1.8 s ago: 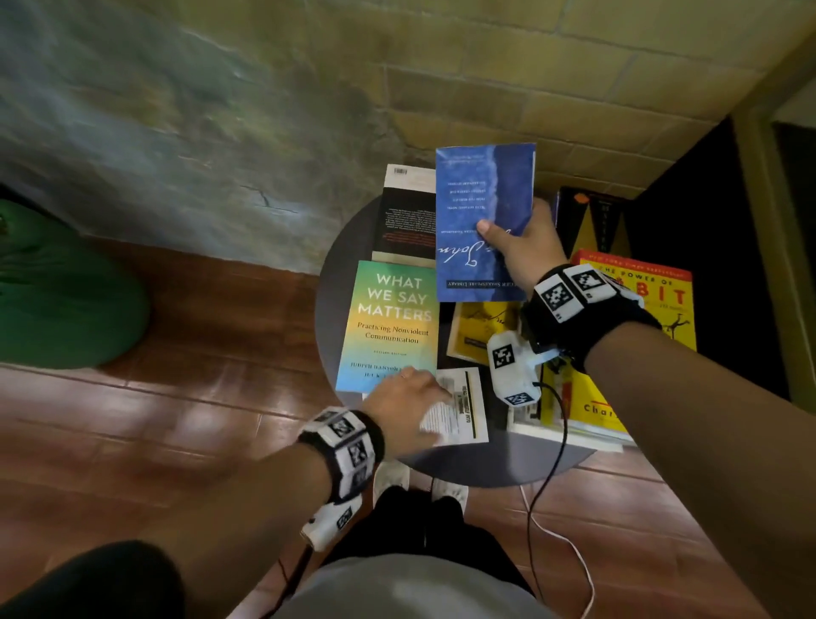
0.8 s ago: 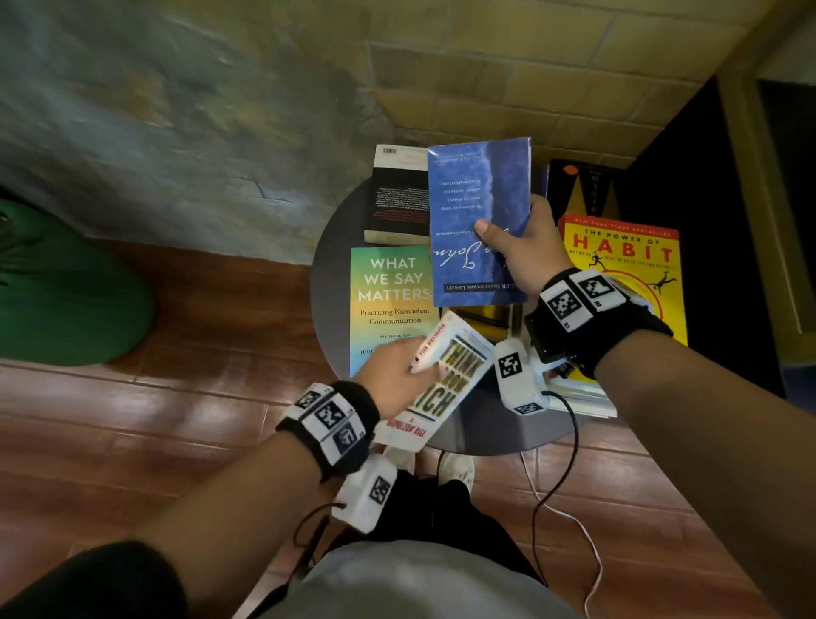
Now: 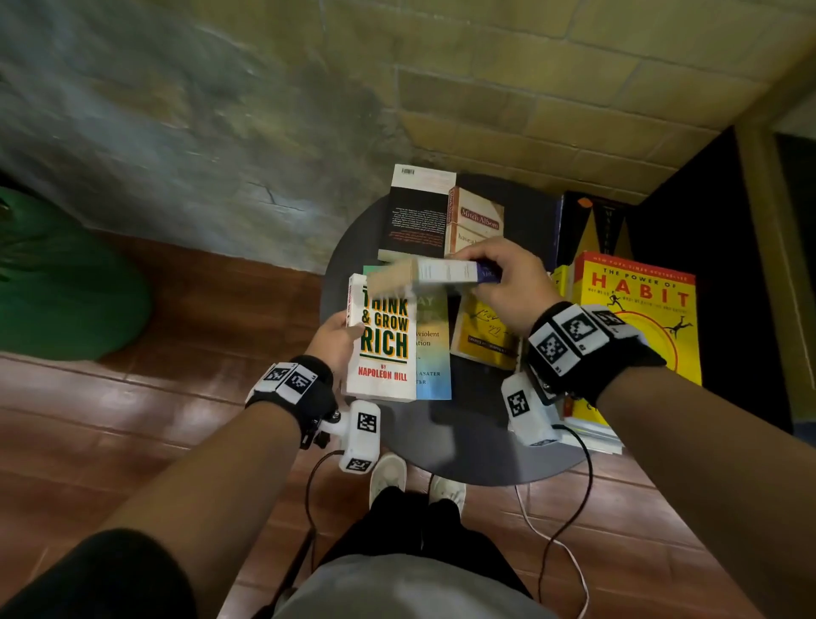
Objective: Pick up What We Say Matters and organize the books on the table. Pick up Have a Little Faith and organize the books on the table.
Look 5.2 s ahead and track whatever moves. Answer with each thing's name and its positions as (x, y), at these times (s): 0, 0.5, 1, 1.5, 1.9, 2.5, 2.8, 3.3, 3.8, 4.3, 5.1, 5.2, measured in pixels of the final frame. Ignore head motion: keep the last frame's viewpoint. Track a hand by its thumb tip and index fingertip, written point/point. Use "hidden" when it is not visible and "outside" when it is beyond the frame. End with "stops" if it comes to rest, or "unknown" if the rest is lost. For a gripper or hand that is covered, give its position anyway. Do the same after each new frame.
blue King John paperback: (431, 273) (400, 352) (414, 344) (396, 339) (395, 339) (366, 340) (369, 335) (420, 288) (376, 246) hidden hidden hidden
small white Think & Grow Rich paperback: (383, 337) (360, 347) (365, 340) (352, 356) (350, 354) (352, 358) (358, 339) (415, 270) (348, 269) (335, 317) (341, 317) (345, 329)
yellow The Tempest paperback: (485, 332) (485, 332) (495, 279) (469, 325) (446, 257) (414, 336) (411, 339) (420, 312) (401, 310) (383, 325) (388, 323) (378, 328)
cream Have a Little Faith book: (474, 223) (474, 223) (474, 223) (474, 223) (474, 223) (474, 223) (474, 223) (474, 223) (474, 223) (469, 230) (421, 243) (400, 274)
left hand: (360, 329)/(367, 320) (374, 298)/(390, 309) (391, 341)/(366, 316) (373, 336)/(377, 314) (370, 332)/(376, 311) (389, 310)/(372, 307) (402, 341)/(383, 313) (421, 335)/(392, 281) (403, 323)/(374, 288) (382, 322)/(381, 320) (384, 304)/(372, 317) (358, 281)/(374, 316)
right hand: (468, 283)/(453, 257) (393, 335)/(362, 324) (448, 318)/(431, 306) (460, 305)/(455, 290) (456, 225)/(455, 216) (434, 309)/(428, 311) (410, 297)/(422, 306) (409, 335)/(428, 288) (418, 317)/(428, 266) (441, 297)/(477, 246) (430, 291)/(428, 243) (412, 331)/(397, 290)

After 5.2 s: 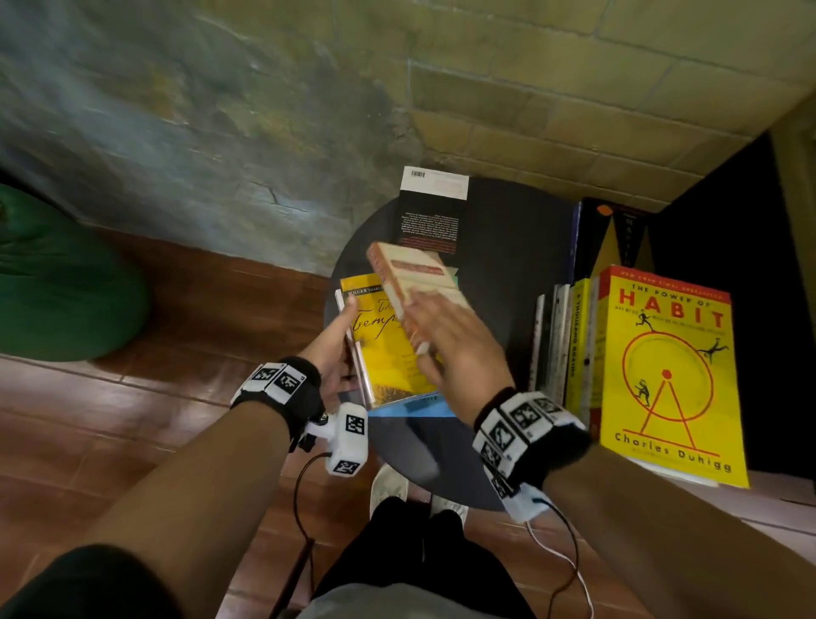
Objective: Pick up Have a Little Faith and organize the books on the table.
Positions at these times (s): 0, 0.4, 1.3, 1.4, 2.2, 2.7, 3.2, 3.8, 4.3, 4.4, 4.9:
yellow The Tempest paperback: (386, 342) (361, 345) hidden hidden hidden hidden hidden hidden hidden hidden hidden
cream Have a Little Faith book: (418, 294) (399, 329) (359, 309) (360, 308) (358, 304) (360, 307) stops
thick black and white paperback: (430, 216) (430, 216) (427, 215) (427, 214) (433, 209) (424, 211) (421, 208) (430, 209) (435, 201) (446, 175) (491, 195)
left hand: (366, 292)/(381, 328) (387, 319)/(388, 331) (346, 311)/(356, 312) (345, 310)/(354, 313) (354, 304)/(349, 308) (351, 306)/(349, 309) (349, 305)/(341, 307) (350, 304)/(341, 306) (348, 304)/(342, 305) (349, 303)/(342, 305) (351, 312)/(346, 313)
right hand: (423, 348)/(408, 303) (396, 401)/(385, 355) (424, 240)/(449, 251) (436, 235)/(462, 240) (461, 229)/(470, 225) (439, 222)/(466, 199) (415, 261)/(425, 199) (443, 277)/(437, 206) (465, 258)/(453, 192) (476, 229)/(480, 179) (516, 154)/(529, 130)

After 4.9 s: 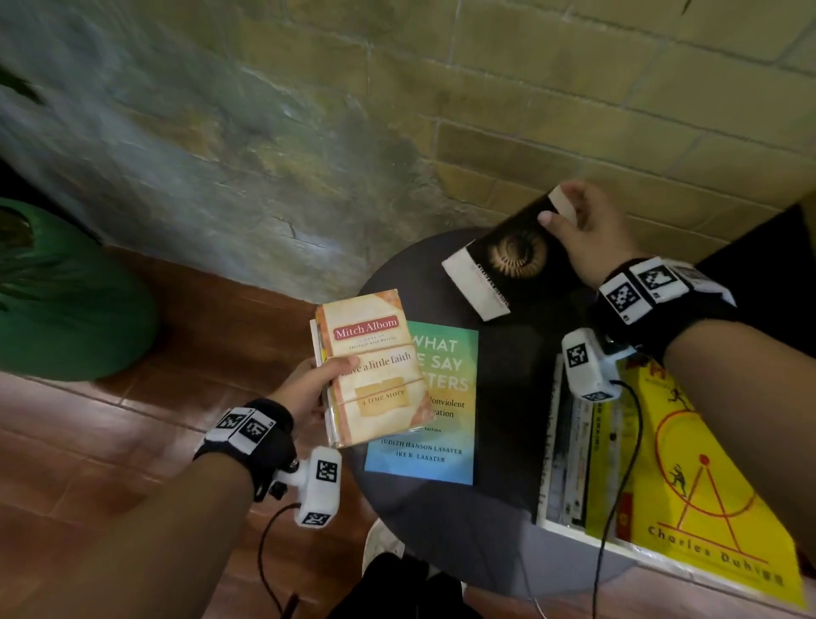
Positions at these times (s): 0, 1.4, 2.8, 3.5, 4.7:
cream Have a Little Faith book: (374, 366) (447, 359) (419, 374) (473, 367) (470, 359)
green-blue What We Say Matters book: (436, 403) (436, 403) (436, 403) (467, 456) (467, 453)
left hand: (363, 363)/(357, 361) (435, 354)/(427, 344) (381, 340)/(418, 363) (459, 366)/(426, 373) (443, 352)/(436, 367)
right hand: (541, 214)/(555, 191) (458, 337)/(454, 323) (439, 365)/(452, 357) (489, 353)/(468, 374) (500, 340)/(467, 368)

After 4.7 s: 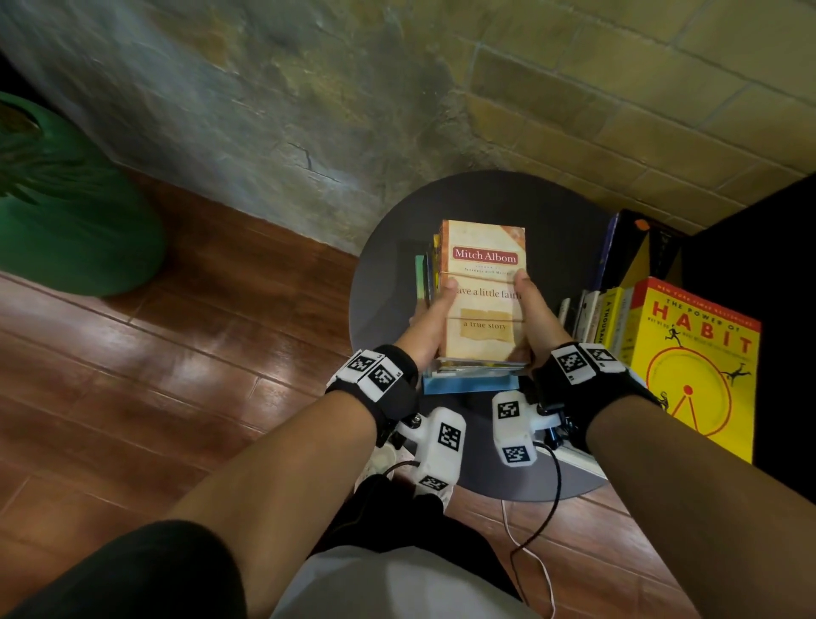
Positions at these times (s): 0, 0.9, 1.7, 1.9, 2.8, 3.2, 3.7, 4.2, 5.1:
cream Have a Little Faith book: (485, 292) (495, 249) (497, 207) stops
green-blue What We Say Matters book: (469, 382) (465, 342) stops
black and gold Mastery book: (646, 250) (646, 250) (646, 250) (646, 250) (651, 268) (641, 268) (635, 263) (627, 245) (656, 201)
Think and Grow Rich book with patterned border: hidden hidden hidden hidden hidden hidden (688, 260) (687, 252) (725, 237)
left hand: (464, 278)/(450, 299) (459, 239)/(481, 254) (655, 201)/(647, 193) (687, 216)/(669, 212) (640, 258)/(612, 265) (642, 265)/(606, 270) (641, 262)/(605, 265) (635, 258)/(603, 259) (683, 215)/(615, 205)
right hand: (517, 273)/(482, 298) (550, 270)/(506, 277) (728, 195)/(739, 209) (768, 211)/(759, 225) (676, 284)/(679, 290) (662, 287)/(666, 291) (663, 280)/(664, 278) (659, 267)/(671, 242) (715, 247)/(715, 230)

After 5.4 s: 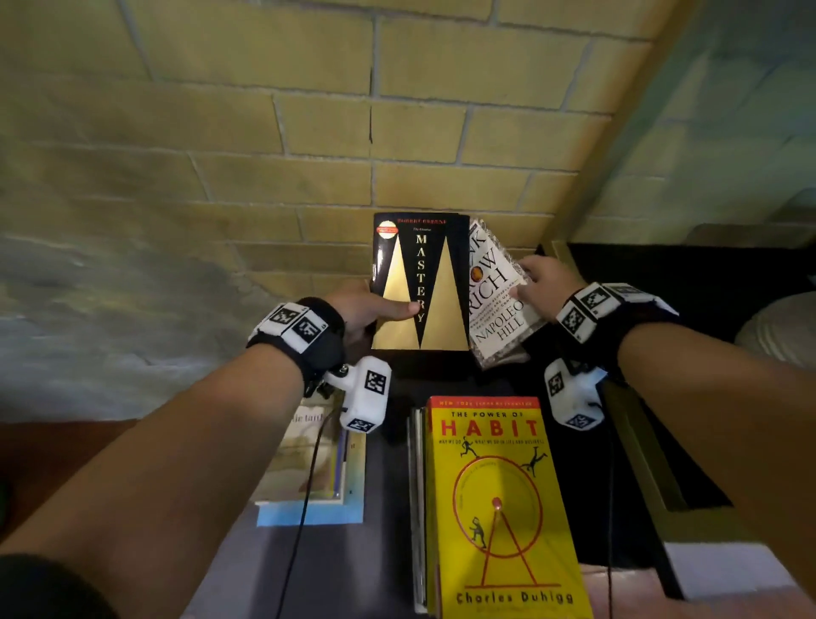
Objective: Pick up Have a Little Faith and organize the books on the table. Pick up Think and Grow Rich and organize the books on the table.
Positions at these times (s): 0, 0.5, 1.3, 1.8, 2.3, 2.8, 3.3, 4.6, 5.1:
black and gold Mastery book: (421, 282) (318, 279) (194, 386) (265, 412) (264, 413) (265, 414) (297, 398) (444, 383) (439, 407)
Think and Grow Rich book with patterned border: (497, 294) (406, 269) (329, 375) (398, 384) (427, 404) (478, 439) (483, 435) (483, 435) (483, 527)
black Man's Search for Meaning book: hidden hidden hidden hidden hidden hidden outside (464, 485) (467, 529)
left hand: (428, 306)/(385, 300) (326, 317)/(340, 309) (193, 408)/(218, 403) (263, 423)/(265, 414) (254, 421)/(251, 401) (255, 423)/(257, 406) (278, 423)/(284, 392) (415, 446)/(409, 419) (475, 446)/(444, 442)
right hand: (510, 289)/(506, 273) (429, 285)/(419, 260) (349, 358)/(372, 302) (417, 367)/(436, 317) (453, 375)/(465, 338) (508, 419)/(533, 404) (389, 388)/(389, 377) (523, 378)/(524, 366) (519, 414)/(524, 406)

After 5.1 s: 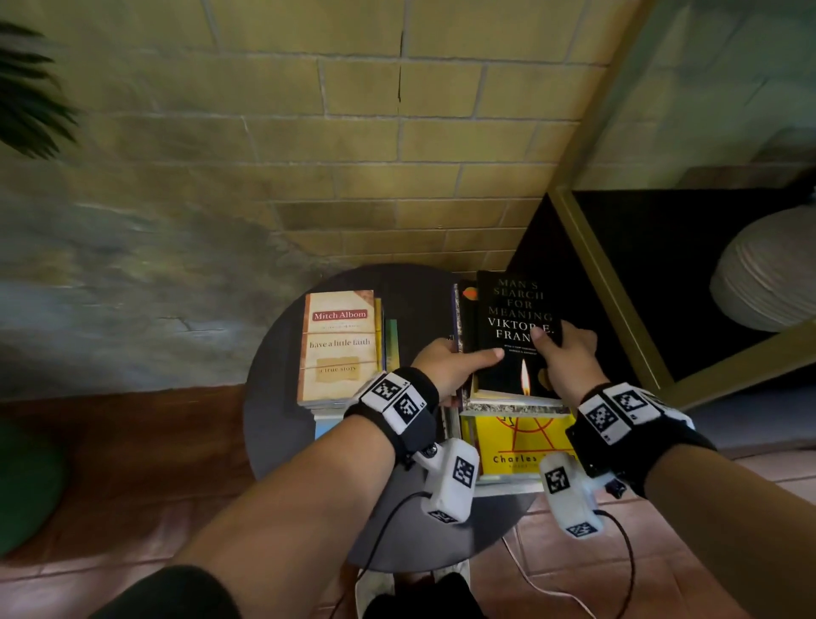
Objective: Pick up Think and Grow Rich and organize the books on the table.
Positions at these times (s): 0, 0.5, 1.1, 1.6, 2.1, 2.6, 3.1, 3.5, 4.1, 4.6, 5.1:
black and gold Mastery book: (468, 325) (456, 305) (352, 295) (318, 316) (326, 311) (308, 339) hidden hidden hidden hidden hidden
Think and Grow Rich book with patterned border: (513, 406) (495, 391) (385, 389) (344, 387) (296, 329) (187, 333) (262, 339) (317, 342) (327, 328) (431, 325) (526, 386)
black Man's Search for Meaning book: (518, 336) (502, 313) (389, 318) (345, 317) (348, 320) (327, 343) (339, 337) stops
left hand: (503, 346)/(474, 354) (489, 331)/(458, 317) (385, 319)/(375, 304) (304, 300)/(335, 315) (309, 308)/(294, 311) (158, 317)/(149, 321) (226, 324)/(252, 332) (280, 329)/(305, 328) (292, 315)/(317, 317) (392, 301)/(404, 304) (510, 374)/(480, 349)
right hand: (537, 325)/(539, 324) (518, 308)/(534, 291) (390, 300)/(406, 293) (362, 305)/(378, 302) (368, 309)/(381, 308) (330, 323)/(371, 318) (375, 295)/(399, 311) (366, 315)/(382, 303) (379, 293)/(340, 318) (458, 308)/(453, 294) (544, 348)/(548, 349)

